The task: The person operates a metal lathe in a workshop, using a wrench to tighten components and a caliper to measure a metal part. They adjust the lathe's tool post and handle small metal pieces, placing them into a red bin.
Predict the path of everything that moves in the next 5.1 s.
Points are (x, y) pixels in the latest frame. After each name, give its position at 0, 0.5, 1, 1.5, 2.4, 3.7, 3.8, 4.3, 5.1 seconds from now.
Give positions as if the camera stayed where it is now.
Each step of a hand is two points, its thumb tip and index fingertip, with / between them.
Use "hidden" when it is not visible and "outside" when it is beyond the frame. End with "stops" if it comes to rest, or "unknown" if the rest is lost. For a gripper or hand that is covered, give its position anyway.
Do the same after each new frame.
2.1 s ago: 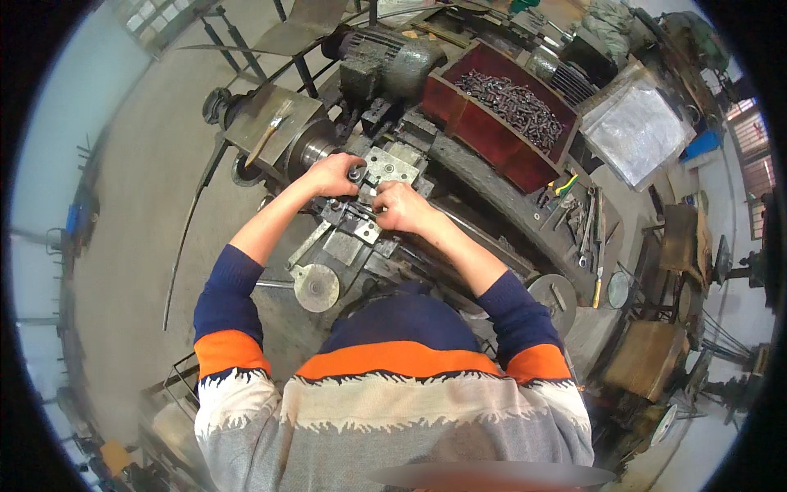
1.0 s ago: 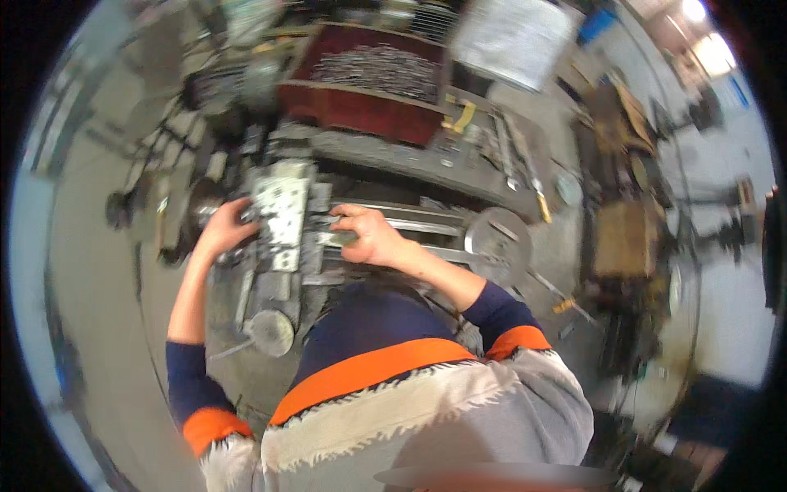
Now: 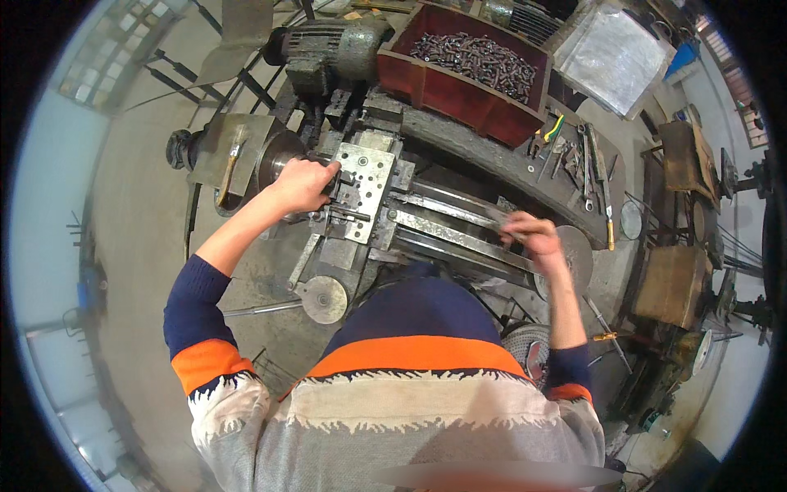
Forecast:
flat steel link bar: (465, 241) (483, 250) stops
left hand: (321, 198)/(330, 170) (320, 193)/(327, 176) (320, 194)/(326, 177) (322, 195)/(331, 173) (315, 198)/(319, 192) stops
right hand: (517, 241)/(502, 229) (378, 229)/(371, 213) (370, 232)/(358, 208) (363, 233)/(350, 206) (369, 230)/(372, 216) (362, 228)/(349, 205) (359, 225)/(347, 204) (361, 223)/(347, 205) (363, 223)/(353, 203)

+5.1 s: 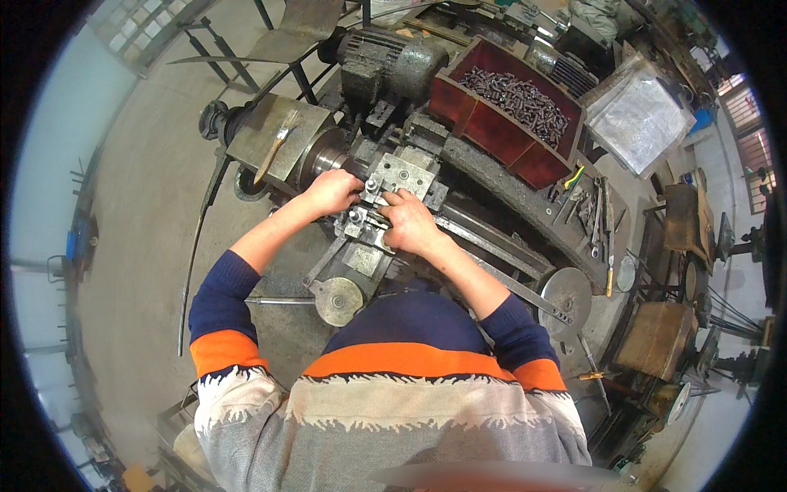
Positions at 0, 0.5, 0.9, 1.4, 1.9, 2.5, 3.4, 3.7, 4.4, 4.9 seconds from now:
left hand: (355, 201)/(355, 194) (356, 199)/(355, 193) (357, 199)/(354, 192) (357, 198)/(355, 193) (343, 191)/(350, 180) (349, 201)/(357, 191) (359, 196)/(364, 187) (358, 196)/(362, 187) (376, 191)/(359, 185) (358, 190)/(365, 181)
right hand: (391, 234)/(384, 213) (392, 234)/(384, 214) (392, 233)/(384, 213) (397, 235)/(395, 221) (403, 236)/(394, 215) (414, 233)/(402, 211) (410, 235)/(400, 216) (410, 236)/(400, 217) (439, 255)/(432, 228) (444, 260)/(442, 236)

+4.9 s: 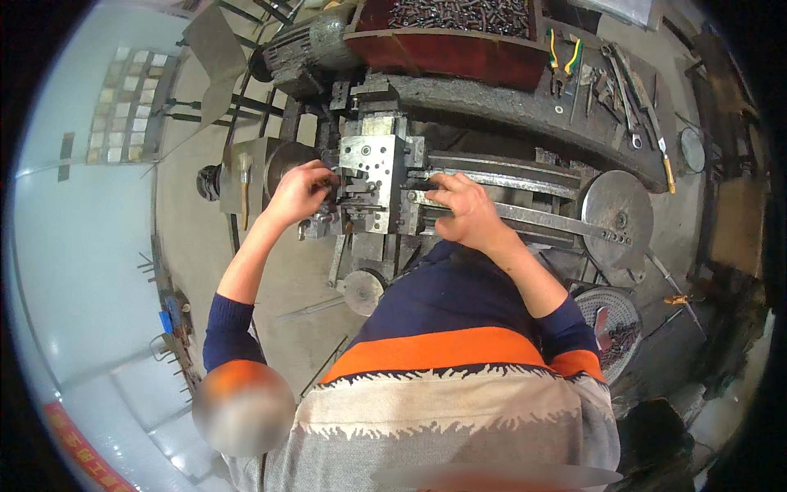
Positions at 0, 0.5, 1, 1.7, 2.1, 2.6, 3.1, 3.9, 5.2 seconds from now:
long steel ring wrench: (623, 98) (623, 98) (623, 98) (623, 98) (623, 98) (623, 98) (628, 86) (480, 180) (352, 248)
small dark metal workpiece: hidden hidden hidden (303, 182) (286, 179) (294, 214) (308, 269) (318, 291) (310, 285)
left hand: (329, 189)/(331, 177) (333, 187)/(331, 176) (322, 190)/(332, 184) (304, 191)/(308, 177) (294, 193)/(288, 185) (288, 220)/(281, 202) (314, 273)/(310, 261) (319, 289)/(321, 285) (312, 283)/(311, 278)
right hand: (445, 219)/(431, 194) (453, 224)/(441, 198) (455, 229)/(445, 203) (465, 242)/(457, 219) (477, 248)/(468, 217) (642, 163)/(646, 153) (630, 123)/(639, 125) (498, 247)/(488, 232) (402, 304)/(391, 299)

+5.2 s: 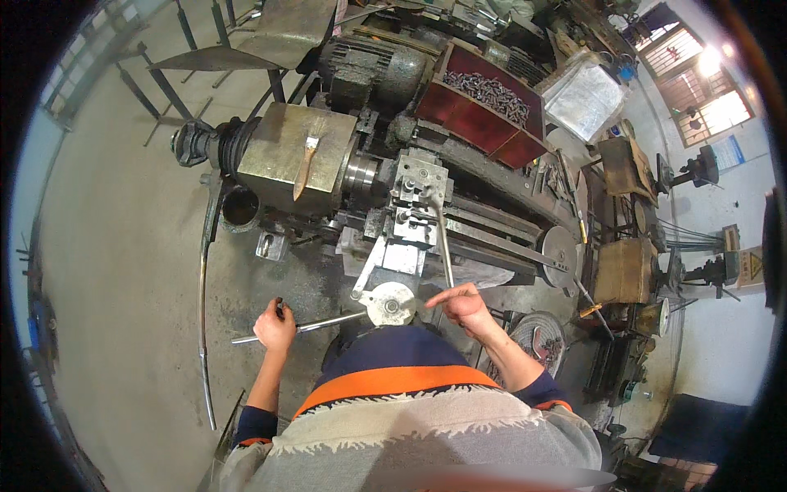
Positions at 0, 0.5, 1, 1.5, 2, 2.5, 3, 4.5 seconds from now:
long steel ring wrench: (444, 244) (436, 250) (462, 218) (469, 185) (456, 166) (461, 214) (432, 244) (480, 205)
right hand: (447, 307)/(431, 306) (439, 318)/(423, 315) (470, 281)/(467, 269) (510, 211)/(514, 203) (499, 176)/(502, 165) (487, 259)/(488, 252) (434, 288)/(415, 287) (492, 253)/(492, 244)

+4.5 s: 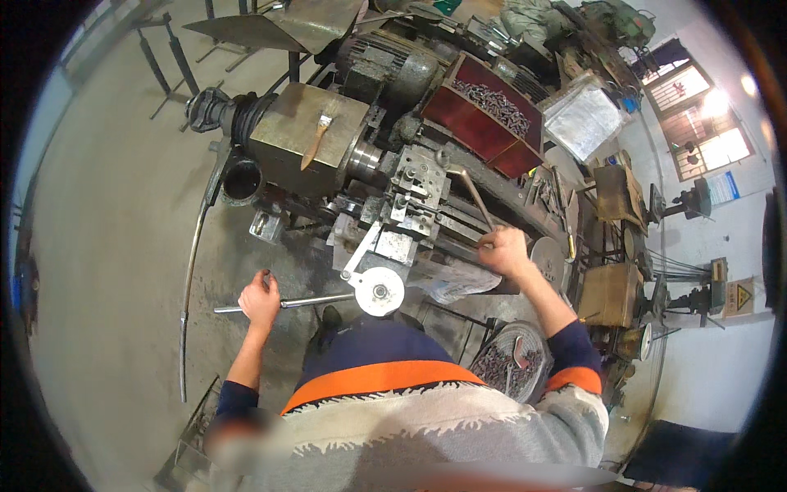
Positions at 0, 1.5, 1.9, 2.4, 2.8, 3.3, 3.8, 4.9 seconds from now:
long steel ring wrench: (476, 200) (451, 214) (448, 219) (474, 204) (458, 192) (459, 198) (453, 203) (455, 209)
small dark metal workpiece: (267, 279) (264, 274) (264, 274) (261, 282) (260, 281) (262, 272) (263, 266) (272, 236)
left hand: (270, 279)/(266, 271) (270, 278)/(265, 274) (269, 276)/(266, 271) (266, 280)/(262, 276) (264, 280)/(260, 275) (266, 272)/(261, 267) (269, 266)/(264, 264) (278, 240)/(272, 236)
right hand: (482, 252)/(483, 244) (464, 255)/(474, 252) (457, 263)/(464, 262) (493, 245)/(493, 239) (497, 220)/(503, 217) (488, 227)/(496, 224) (474, 240)/(484, 236) (464, 249)/(473, 244)

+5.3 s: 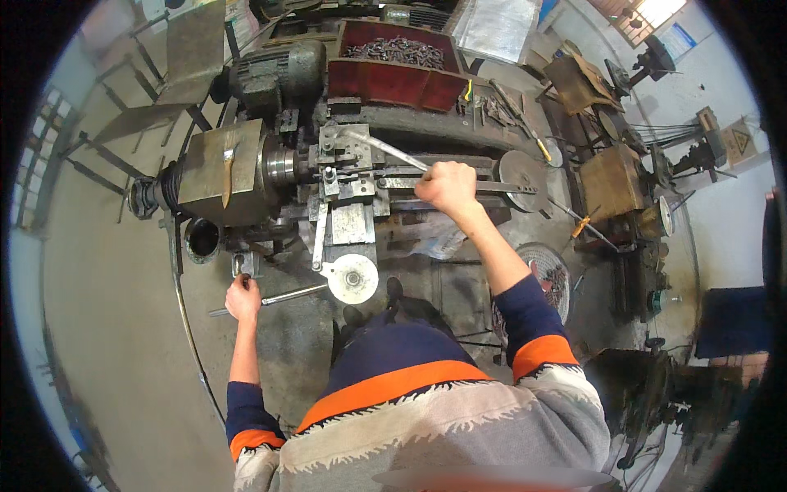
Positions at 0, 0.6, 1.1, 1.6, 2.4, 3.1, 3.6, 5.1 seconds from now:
long steel ring wrench: (393, 153) (490, 116) (477, 107) (472, 102) (478, 106) (478, 106) (478, 106) hidden
yellow-handled screwdriver: (580, 226) (580, 226) (580, 226) (580, 226) (580, 226) (574, 232) (589, 235) outside
left hand: (249, 281)/(246, 278) (248, 293)/(242, 287) (256, 293)/(249, 288) (251, 295)/(246, 291) (249, 283)/(244, 278) (247, 283)/(245, 276) (254, 282)/(252, 276) (291, 235)/(292, 235)
right hand: (426, 183)/(431, 182) (488, 133)/(493, 135) (469, 135)/(475, 133) (459, 141)/(462, 133) (515, 210)/(514, 198) (559, 242)/(561, 236) (567, 243)/(578, 237) outside

